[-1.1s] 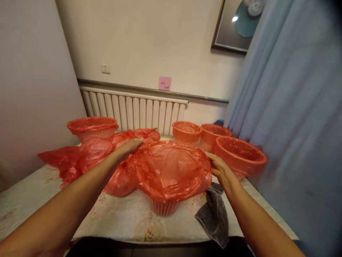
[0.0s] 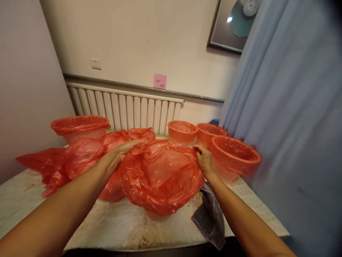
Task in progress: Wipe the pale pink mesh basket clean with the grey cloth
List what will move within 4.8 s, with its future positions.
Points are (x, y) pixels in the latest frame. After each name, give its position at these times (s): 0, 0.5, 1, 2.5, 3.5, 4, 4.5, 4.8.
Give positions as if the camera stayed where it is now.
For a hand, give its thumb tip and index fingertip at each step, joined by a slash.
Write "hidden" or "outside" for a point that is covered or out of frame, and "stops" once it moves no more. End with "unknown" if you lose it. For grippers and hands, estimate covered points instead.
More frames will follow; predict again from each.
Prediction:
pale pink mesh basket: (161, 189) (161, 189) (161, 189) (161, 189) (163, 183) stops
empty red plastic bag: (162, 176) (160, 177) (164, 185) (165, 176) stops
left hand: (150, 143)/(146, 149) (151, 149)/(150, 154) (147, 185)/(149, 183) (140, 150)/(140, 154) (148, 146)/(147, 147) unknown
right hand: (197, 152)/(191, 147) (195, 151)/(190, 148) (198, 151)/(195, 149) (189, 154)/(191, 158) (181, 148)/(183, 148) unknown

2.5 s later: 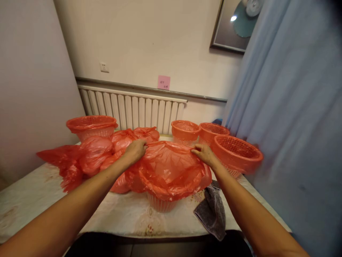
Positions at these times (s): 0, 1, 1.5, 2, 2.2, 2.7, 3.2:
pale pink mesh basket: (167, 184) (168, 178) (168, 177) (167, 175) (167, 175) (168, 177) (168, 178)
left hand: (146, 146)/(146, 150) (153, 143)/(152, 144) unknown
right hand: (192, 151)/(193, 154) (184, 145)/(185, 146) unknown

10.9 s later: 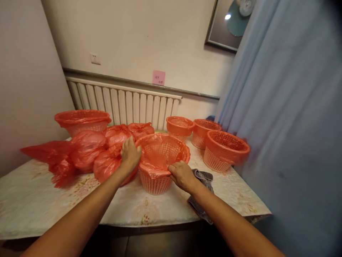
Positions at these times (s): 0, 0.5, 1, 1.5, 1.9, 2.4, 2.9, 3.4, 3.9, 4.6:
left hand: (146, 148)/(145, 141) (164, 174)/(163, 170) (147, 174)/(148, 176) (145, 178)/(146, 184) (143, 177)/(146, 175) (158, 173)/(158, 174) (160, 182)/(160, 178) (158, 183)/(160, 177) (154, 181)/(153, 181) (163, 179)/(162, 181)
right hand: (168, 174)/(171, 174) (168, 175)/(167, 164) (184, 173)/(183, 168) (179, 171)/(179, 172) (191, 170)/(192, 169) (171, 173)/(172, 173) (164, 179)/(167, 181) (169, 179)/(172, 182) (176, 182)/(179, 179) (170, 179)/(174, 179)

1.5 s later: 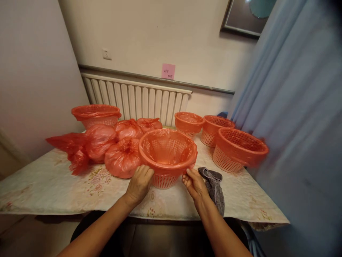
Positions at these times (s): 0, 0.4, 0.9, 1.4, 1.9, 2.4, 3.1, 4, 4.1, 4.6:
left hand: (151, 173)/(152, 178) (149, 172)/(152, 170) (164, 169)/(164, 170) (165, 178)/(166, 174) (164, 179)/(166, 173) (160, 177)/(158, 176) (169, 175)/(167, 177) (172, 180)/(176, 172) (177, 184)/(181, 171) (166, 177)/(167, 179)
right hand: (186, 168)/(186, 169) (199, 168)/(200, 167) (177, 170)/(178, 170) (170, 175)/(173, 178) (175, 175)/(178, 179) (182, 179)/(186, 177) (176, 176)/(180, 176) (180, 174)/(183, 178) (180, 174)/(182, 178) (181, 179)/(184, 177)

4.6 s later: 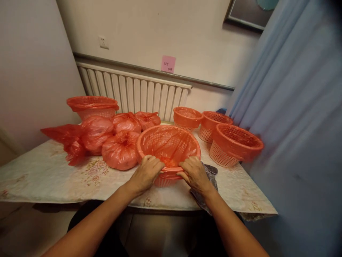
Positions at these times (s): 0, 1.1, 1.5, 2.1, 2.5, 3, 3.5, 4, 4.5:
pale pink mesh basket: (168, 155) (168, 155) (167, 154) (166, 154) (171, 153) (195, 137) (196, 139) stops
empty red plastic bag: (169, 147) (169, 146) (168, 146) (167, 146) (172, 144) (197, 129) (199, 131) stops
left hand: (163, 168)/(163, 170) (159, 166)/(159, 166) (159, 165)/(157, 169) (154, 168)/(158, 155) (139, 177)/(138, 171) (141, 188)/(141, 181) (140, 189)/(141, 182) (139, 188)/(142, 182) (138, 191)/(142, 184)
right hand: (178, 171)/(180, 169) (180, 165)/(183, 168) (170, 171)/(173, 167) (175, 171)/(176, 166) (186, 156)/(187, 160) (201, 141)/(202, 144) (202, 141)/(203, 143) (195, 145)/(195, 136) (162, 180)/(159, 173)

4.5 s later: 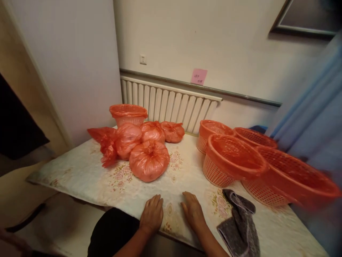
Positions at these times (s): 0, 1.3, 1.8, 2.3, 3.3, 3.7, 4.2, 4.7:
red-lined basket holding white tissues: (129, 115) (129, 115) (127, 114) (139, 120) (186, 145) (194, 183) (198, 188) (200, 185)
right hand: (185, 202)/(183, 193) (169, 192)/(165, 187) unknown

